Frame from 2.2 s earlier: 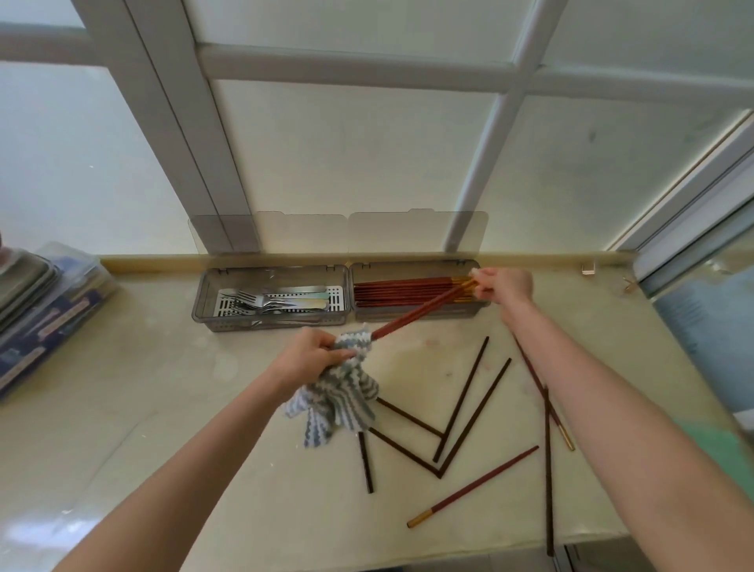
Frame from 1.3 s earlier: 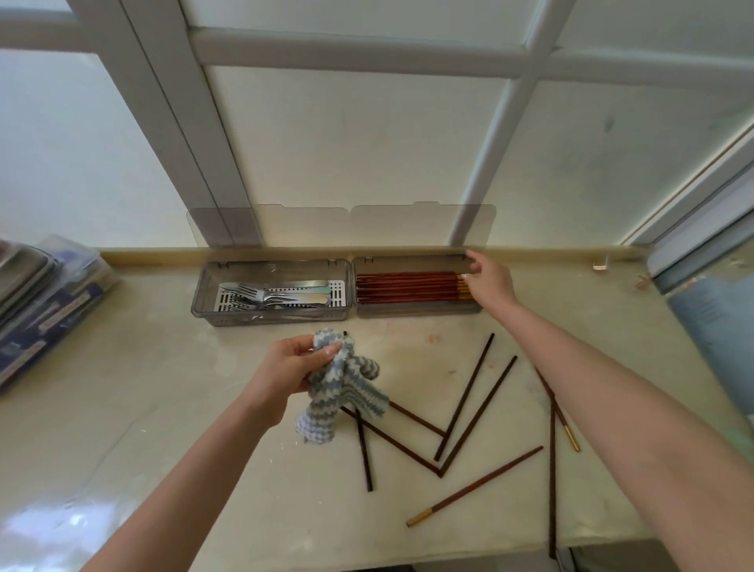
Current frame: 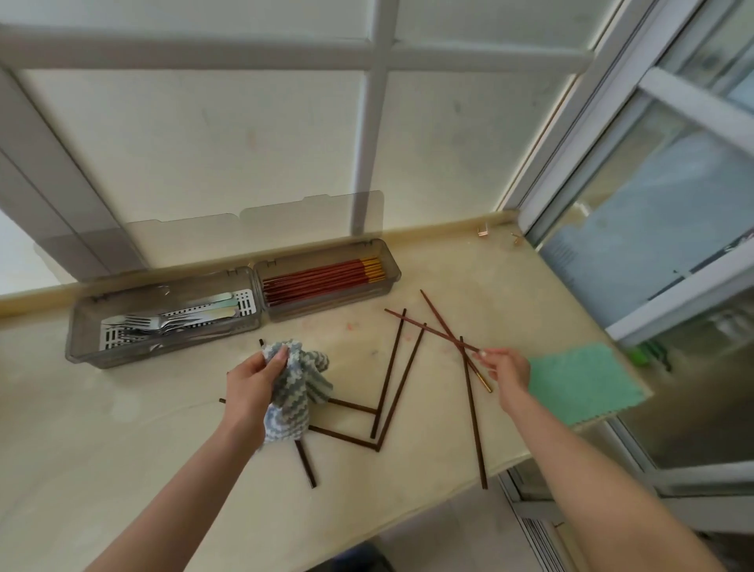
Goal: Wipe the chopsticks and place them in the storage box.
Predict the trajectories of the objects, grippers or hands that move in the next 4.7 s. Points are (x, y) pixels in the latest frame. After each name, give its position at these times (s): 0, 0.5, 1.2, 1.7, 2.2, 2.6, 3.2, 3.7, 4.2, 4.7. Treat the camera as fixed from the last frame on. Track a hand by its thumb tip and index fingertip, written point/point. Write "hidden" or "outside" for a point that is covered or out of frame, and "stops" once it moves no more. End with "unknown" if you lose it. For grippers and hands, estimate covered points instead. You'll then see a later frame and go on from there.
grey and white striped cloth: (293, 389) (314, 392) (311, 368) (307, 391) (292, 401) (293, 396) (244, 413) (227, 394) (194, 404) (211, 411)
pair of red gold-tipped chopsticks: (439, 334) (448, 338) (412, 300) (278, 420) (255, 453) (272, 395) (371, 247) (326, 281) hidden hidden
pair of brown wooden chopsticks: (324, 416) (324, 416) (324, 416) (324, 416) (324, 416) (324, 416) (324, 416) (324, 416) (299, 412) (280, 377)
left hand: (288, 349)/(298, 355) (313, 349)/(321, 359) (303, 349)/(316, 331) (305, 361)/(313, 365) (301, 355)/(297, 366) (306, 354)/(299, 371) (245, 375)/(249, 387) (206, 366)/(219, 365) (152, 368)/(156, 362) (195, 382)/(200, 389)
right hand: (480, 361)/(486, 355) (472, 372)/(477, 373) (441, 264)/(441, 261) (308, 336)/(304, 333) (291, 341)/(289, 340) (318, 294)/(318, 295) (430, 235)/(428, 233) (371, 260)/(379, 250) (302, 420)/(317, 395) (287, 382)/(297, 386)

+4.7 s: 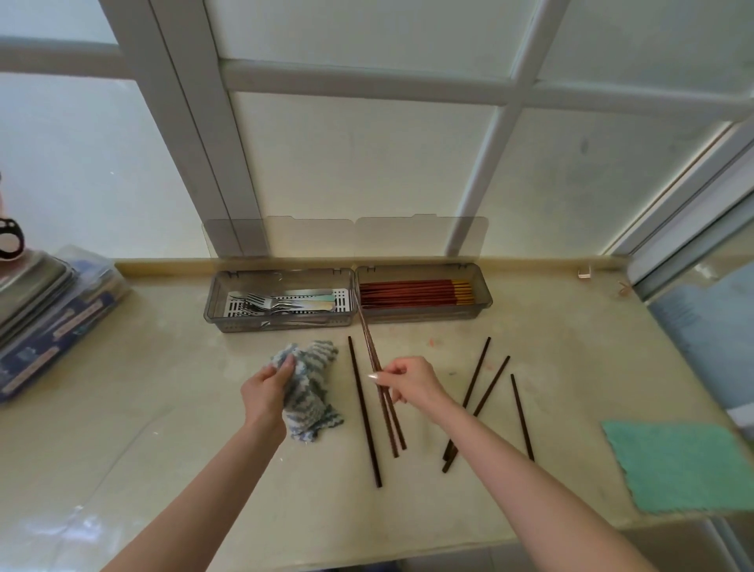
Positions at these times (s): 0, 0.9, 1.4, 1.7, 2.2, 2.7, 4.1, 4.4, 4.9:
grey and white striped cloth: (306, 389) (336, 405) (346, 409) (342, 421) (349, 383) (370, 382) (370, 395) (323, 375) (333, 365)
pair of brown wooden chopsticks: (378, 372) (357, 406) (360, 442) (352, 463) (353, 452) (349, 446) (372, 360) (322, 362) (303, 340)
left hand: (298, 360)/(301, 367) (362, 363)/(366, 361) (374, 382)/(374, 369) (370, 397)/(370, 390) (367, 358)/(377, 359) (387, 345)/(383, 363) (385, 365)/(383, 374) (313, 344)/(312, 342) (322, 338)/(320, 335)
right hand: (371, 379)/(379, 386) (379, 381)/(363, 342) (399, 328)/(397, 300) (384, 319)/(380, 316) (371, 339)/(372, 335) (380, 331)/(382, 328) (438, 284)/(433, 285) (501, 259)/(498, 262) (360, 373)/(362, 366)

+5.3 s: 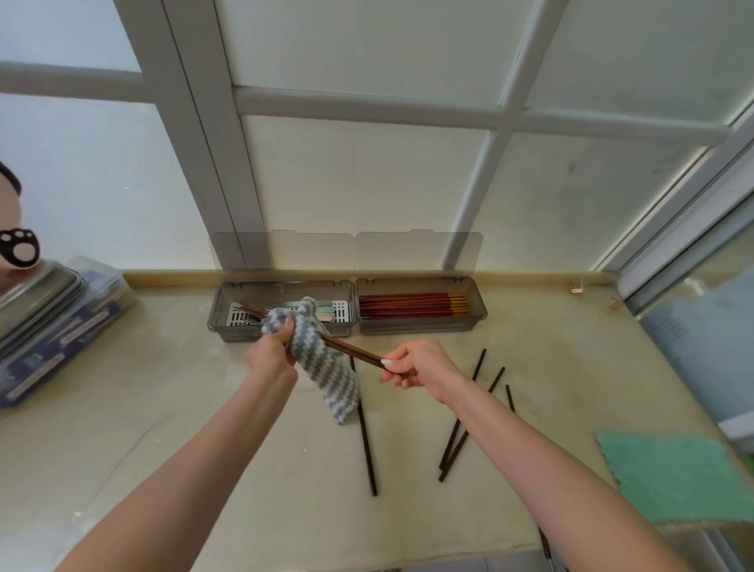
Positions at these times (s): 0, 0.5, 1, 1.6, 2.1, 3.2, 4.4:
grey and white striped cloth: (318, 356) (290, 316) (339, 368) (358, 370) (344, 334) (345, 343) (322, 368)
pair of brown wooden chopsticks: (322, 339) (368, 320) (333, 369) (339, 402) (366, 365) (354, 372) (422, 316)
left hand: (298, 321)/(294, 327) (280, 292)/(290, 294) (353, 339)/(343, 368) (388, 342)/(380, 351) (352, 302)/(342, 288) (355, 323)/(358, 331) (324, 340)/(322, 350)
right hand: (387, 372)/(384, 368) (447, 335)/(442, 333) (404, 321)/(400, 320) (382, 323)/(374, 315) (345, 345)/(357, 353) (345, 343)/(337, 351) (477, 306)/(479, 308)

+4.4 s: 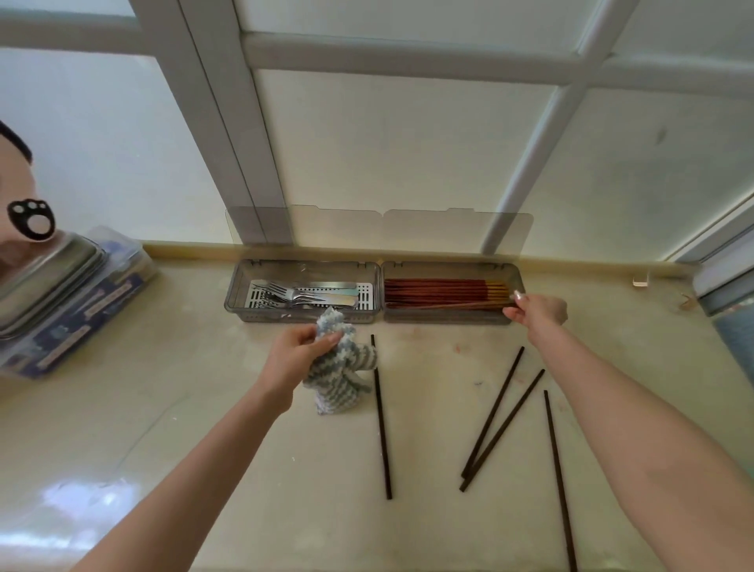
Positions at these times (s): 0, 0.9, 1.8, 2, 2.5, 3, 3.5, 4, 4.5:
grey and white striped cloth: (338, 366) (329, 372) (401, 381) (395, 392) (383, 393) (380, 390) (350, 337) (362, 345) (367, 370)
pair of dark brown chopsticks: (382, 416) (381, 418) (490, 414) (469, 422) (414, 415) (397, 396) (391, 371) (383, 362) (372, 352)
left hand: (340, 336)/(339, 345) (326, 339)/(329, 339) (401, 344)/(405, 354) (388, 361)/(395, 370) (383, 383)/(394, 365) (396, 361)/(391, 355) (347, 300)/(341, 293) (363, 322)/(366, 330) (377, 343)/(377, 351)
right hand: (519, 299)/(520, 301) (369, 403)/(389, 389) (484, 409)/(485, 411) (460, 415)/(467, 423) (403, 406)/(401, 413) (393, 407)/(392, 422) (411, 403)/(395, 411) (400, 395)/(387, 402) (398, 411)/(393, 423)

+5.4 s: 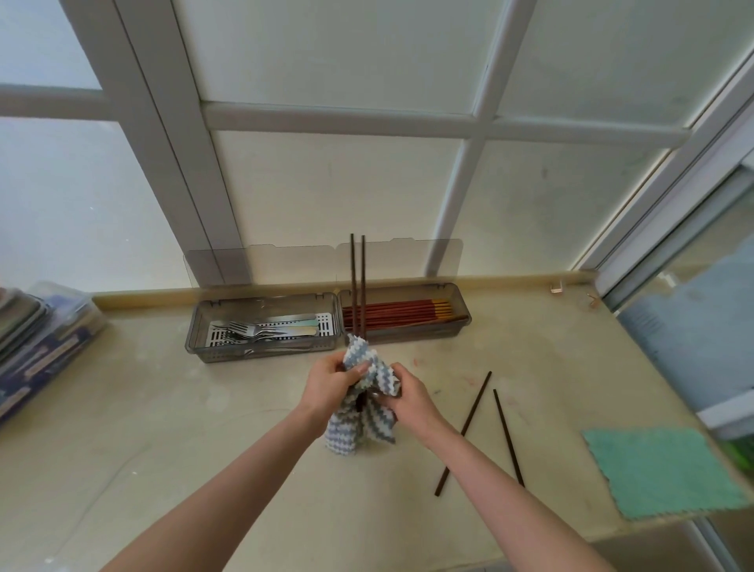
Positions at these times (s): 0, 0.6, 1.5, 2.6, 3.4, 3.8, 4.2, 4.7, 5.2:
grey and white striped cloth: (362, 393) (363, 395) (368, 414) (364, 408) (391, 415) (386, 415) (372, 404) (366, 393) (341, 366)
pair of dark brown chopsticks: (359, 323) (351, 322) (447, 313) (408, 322) stops
pair of dark brown chopsticks: (464, 433) (464, 433) (464, 433) (464, 433) (470, 435) (457, 434) (420, 409) (398, 430) (365, 378)
left hand: (369, 363)/(371, 365) (369, 359)/(372, 365) (386, 383)/(379, 394) (369, 384)/(370, 390) (399, 394)/(397, 400) (373, 407)/(384, 402) (371, 382)/(374, 377) (373, 365)/(378, 367) (343, 329)/(341, 326)
right hand: (371, 393)/(371, 373) (370, 391)/(358, 365) (431, 308)/(420, 317) (471, 335)/(464, 333) (461, 405)/(482, 418) (442, 424)/(453, 419) (401, 390)/(397, 388) (372, 402)/(369, 413) (382, 415)/(368, 432)

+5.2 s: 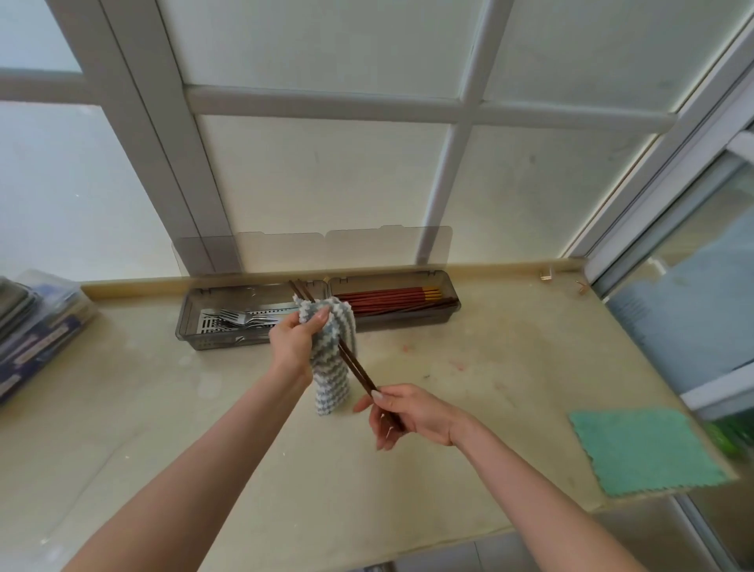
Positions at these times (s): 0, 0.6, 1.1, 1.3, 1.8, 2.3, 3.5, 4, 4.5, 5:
grey and white striped cloth: (329, 350) (299, 317) (331, 350) (341, 359) (326, 344) (299, 315) (367, 360) (361, 380) (352, 369) (315, 358)
pair of dark brown chopsticks: (349, 359) (346, 348) (331, 338) (327, 331) (326, 323) (343, 342) (381, 317) (384, 328) (409, 260) (401, 297)
left hand: (330, 314)/(329, 311) (286, 276)/(292, 277) (328, 326)/(332, 333) (346, 342)/(346, 349) (326, 312)/(320, 319) (296, 280)/(298, 285) (380, 358)/(368, 364) (381, 360)/(359, 380) (364, 343)/(361, 354) (309, 337)/(323, 339)
right hand: (369, 397)/(356, 414) (373, 379)/(359, 394) (363, 370)/(359, 378) (350, 364)/(354, 373) (352, 372)/(353, 386) (371, 384)/(370, 398) (375, 332)/(352, 340) (390, 317)/(371, 326) (396, 275)/(386, 277) (401, 308)/(402, 302)

